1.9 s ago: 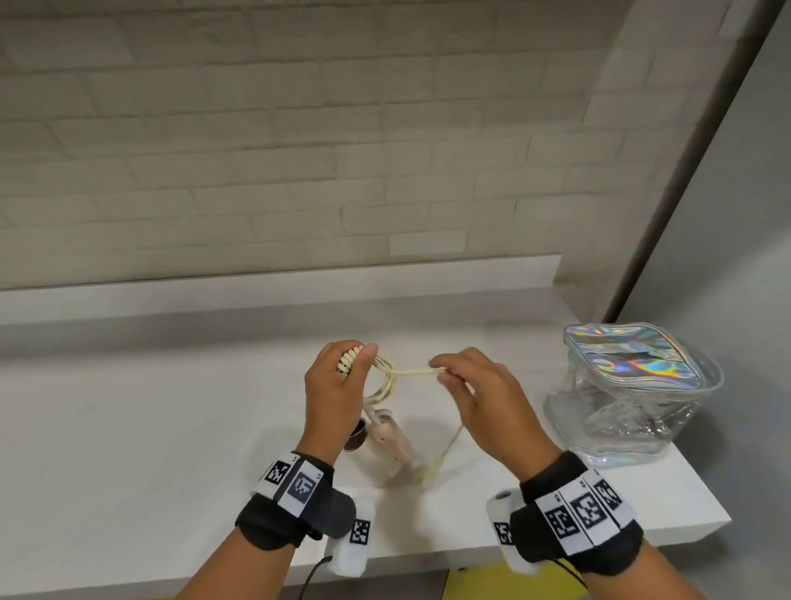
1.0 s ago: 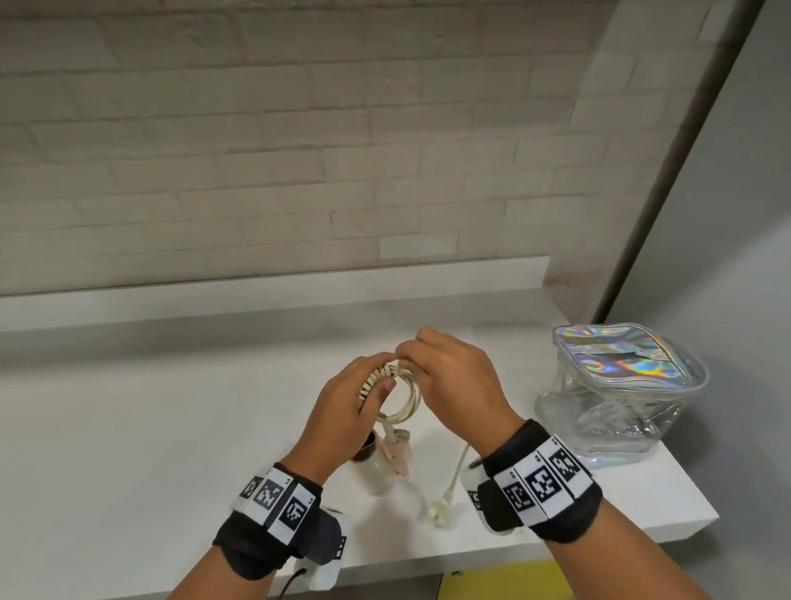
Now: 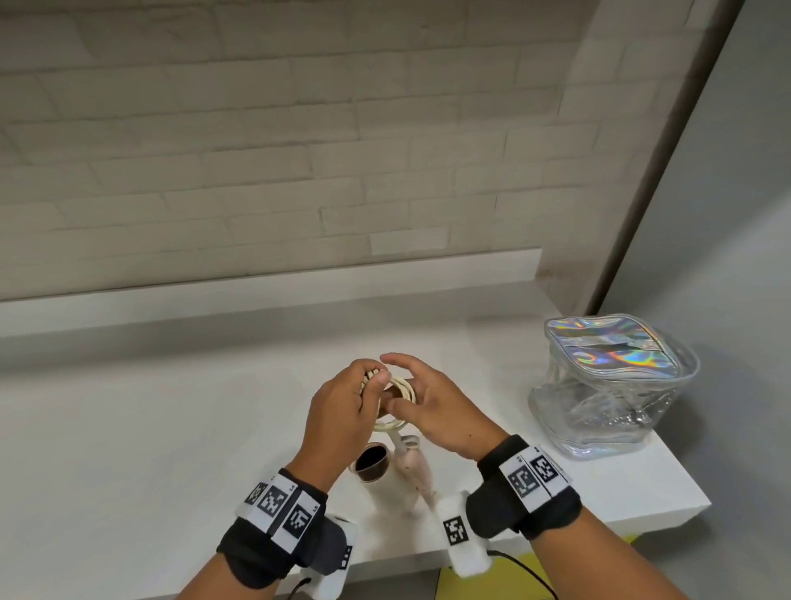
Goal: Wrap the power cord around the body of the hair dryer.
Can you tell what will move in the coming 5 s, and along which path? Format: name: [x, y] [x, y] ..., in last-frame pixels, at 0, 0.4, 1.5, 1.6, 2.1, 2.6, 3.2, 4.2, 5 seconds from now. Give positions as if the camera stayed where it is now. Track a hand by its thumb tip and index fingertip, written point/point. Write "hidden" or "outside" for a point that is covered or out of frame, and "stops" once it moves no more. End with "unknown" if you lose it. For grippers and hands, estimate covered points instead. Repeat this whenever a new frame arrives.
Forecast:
pink hair dryer with cream power cord: [403, 465] [402, 461] [383, 436] [385, 439] [397, 456] [392, 465] [393, 463] [396, 455] [391, 451]
left hand: [381, 369]/[385, 373] [380, 376]/[389, 373] [342, 356]/[348, 360] [346, 357]/[352, 363] [396, 395]/[385, 382] [369, 385]/[365, 376] [368, 375]/[374, 381] [389, 373]/[384, 370] [377, 362]/[372, 364]
right hand: [384, 401]/[377, 357] [389, 420]/[366, 367] [430, 401]/[420, 408] [422, 407]/[420, 399] [400, 332]/[398, 333] [378, 412]/[360, 417] [381, 419]/[374, 375] [394, 407]/[389, 370] [417, 392]/[417, 408]

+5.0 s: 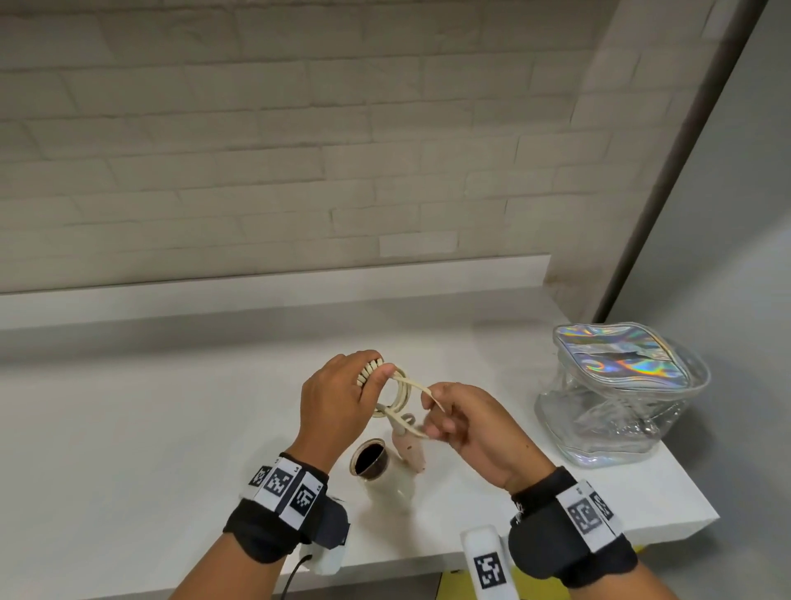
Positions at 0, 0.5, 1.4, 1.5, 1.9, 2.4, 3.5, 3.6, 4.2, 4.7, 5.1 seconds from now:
pink hair dryer with cream power cord: [399, 453] [405, 450] [404, 458] [407, 461] [406, 453] [409, 456] [414, 464] [412, 464] [404, 447] [402, 440] [397, 433]
left hand: [387, 364]/[381, 365] [384, 363]/[382, 364] [400, 374]/[398, 374] [396, 373]/[399, 375] [392, 364]/[387, 366] [423, 393]/[409, 390] [400, 378]/[402, 386] [399, 379]/[402, 388] [384, 357]/[383, 365] [392, 362]/[386, 363] [380, 356]/[375, 355]
right hand: [427, 395]/[426, 410] [442, 407]/[432, 416] [414, 436]/[446, 471] [423, 435]/[457, 455] [429, 398]/[428, 401] [421, 345]/[414, 349] [397, 425]/[383, 410] [387, 421]/[379, 408] [425, 366]/[407, 387] [439, 349]/[420, 360] [422, 373]/[418, 377]

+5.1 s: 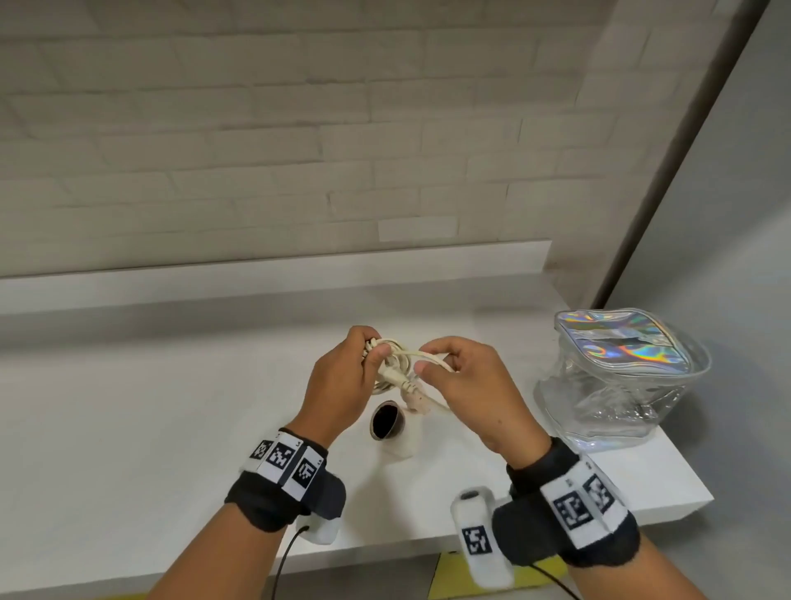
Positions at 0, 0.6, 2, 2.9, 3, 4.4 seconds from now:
pink hair dryer with cream power cord: [399, 418] [400, 420] [413, 449] stops
left hand: [381, 342]/[376, 341] [405, 354]/[390, 352] [413, 359]/[411, 366] [405, 353]/[395, 359] [408, 356]/[397, 363] [415, 358]/[406, 345]
right hand: [425, 358]/[420, 362] [440, 339]/[433, 348] [407, 399]/[395, 348] [425, 378]/[414, 409] [427, 374]/[418, 406] [426, 385]/[408, 342]

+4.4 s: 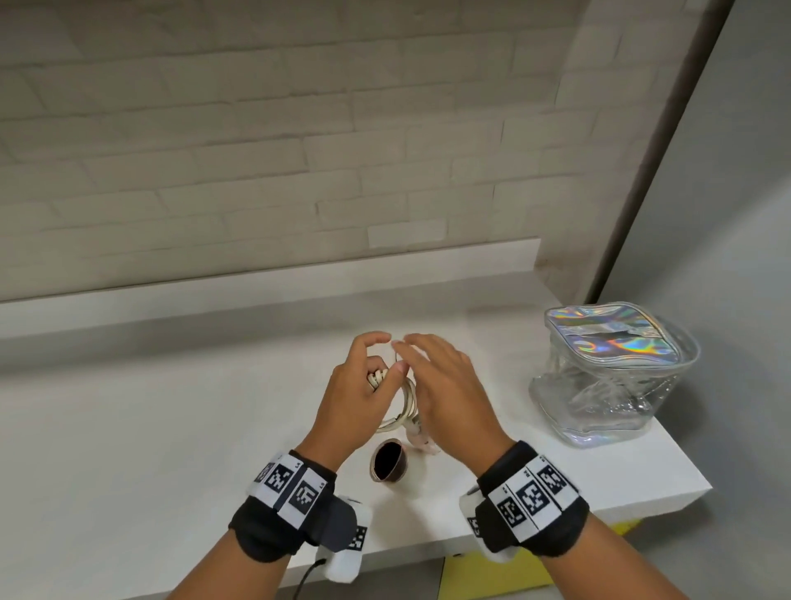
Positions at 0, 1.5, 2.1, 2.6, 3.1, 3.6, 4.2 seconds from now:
pink hair dryer with cream power cord: [403, 450] [401, 466] [397, 452] [400, 442] [392, 420] [406, 436] [401, 455]
left hand: [404, 362]/[395, 350] [389, 356]/[391, 394] [394, 365]/[383, 374] [388, 352]/[392, 368] [373, 350]/[366, 346] [398, 378]/[383, 375] [394, 378]/[389, 374]
right hand: [417, 388]/[397, 347] [398, 403]/[397, 412] [406, 379]/[412, 415] [419, 366]/[417, 398] [419, 418]/[421, 427] [403, 298]/[400, 307] [382, 387]/[372, 387]

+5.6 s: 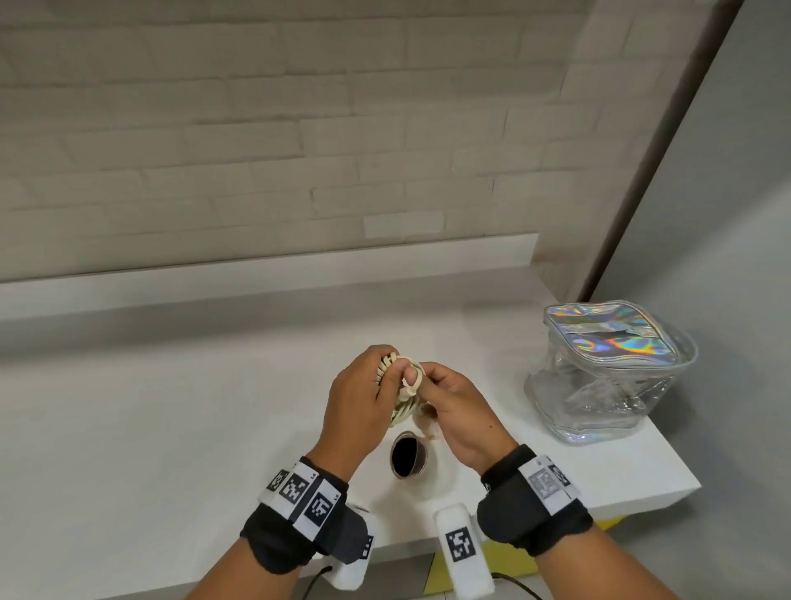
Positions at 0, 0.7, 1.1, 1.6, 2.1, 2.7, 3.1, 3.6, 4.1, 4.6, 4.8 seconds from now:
pink hair dryer with cream power cord: [413, 445] [400, 436] [394, 430] [409, 442] [394, 444] [410, 436] [407, 431] [413, 432] [406, 435] stops
left hand: [398, 358]/[398, 358] [389, 354]/[388, 356] [385, 352]/[382, 358] [413, 381]/[402, 380] [387, 362]/[388, 364] [387, 374]/[403, 370] [373, 359]/[382, 352] [374, 358]/[386, 355] [375, 356]/[384, 352] [374, 361]/[388, 358] [380, 362]/[393, 358]
right hand: [402, 364]/[398, 378] [411, 375]/[403, 373] [432, 370]/[414, 362] [402, 333]/[427, 315] [382, 386]/[372, 359] [415, 359]/[406, 351] [400, 364]/[408, 349] [399, 374]/[395, 364] [399, 389]/[388, 372] [394, 379]/[386, 371] [397, 366]/[389, 364]

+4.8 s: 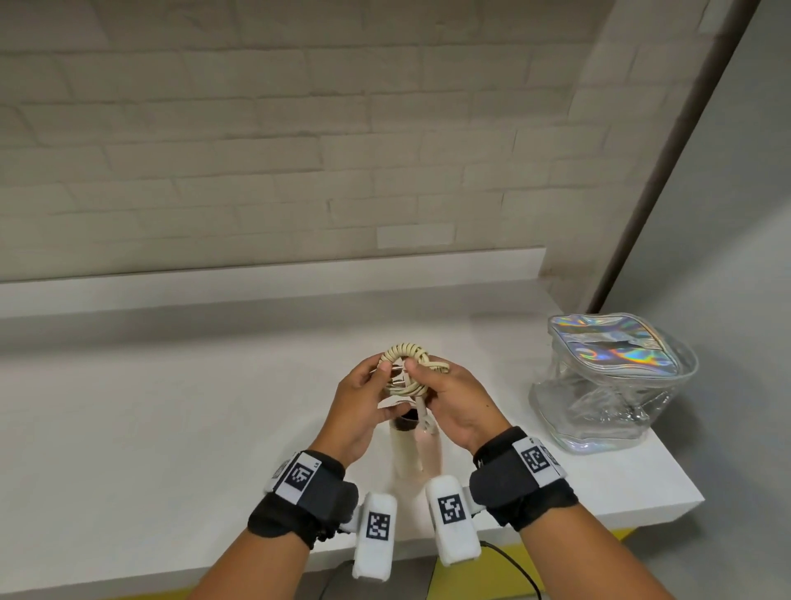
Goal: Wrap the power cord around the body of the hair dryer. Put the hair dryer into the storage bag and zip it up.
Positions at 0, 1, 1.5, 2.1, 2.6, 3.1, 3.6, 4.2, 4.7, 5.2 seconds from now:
pink hair dryer with cream power cord: [413, 434] [412, 427] [426, 422] [466, 415] [568, 411] [689, 472] [754, 336] [584, 406] [641, 446] [641, 446]
clear storage bag with holographic lid: [611, 381] [611, 381] [611, 381] [611, 381] [611, 381] [608, 380] [601, 402] [591, 425] [598, 429] [584, 432]
left hand: [389, 361]/[402, 358] [408, 357]/[405, 328] [439, 462]/[424, 401] [474, 453]/[456, 400] [569, 458]/[553, 390] [609, 377]/[622, 363] [596, 293]/[599, 294] [582, 302]/[588, 301] [599, 421]/[607, 394] [536, 363]/[554, 365]
right hand: [405, 365]/[398, 364] [409, 371]/[404, 358] [460, 378]/[452, 370] [497, 409]/[486, 392] [560, 408]/[571, 388] [675, 459]/[689, 435] [754, 335]/[752, 315] [587, 429]/[587, 421] [654, 344]/[642, 341] [582, 397]/[596, 393]

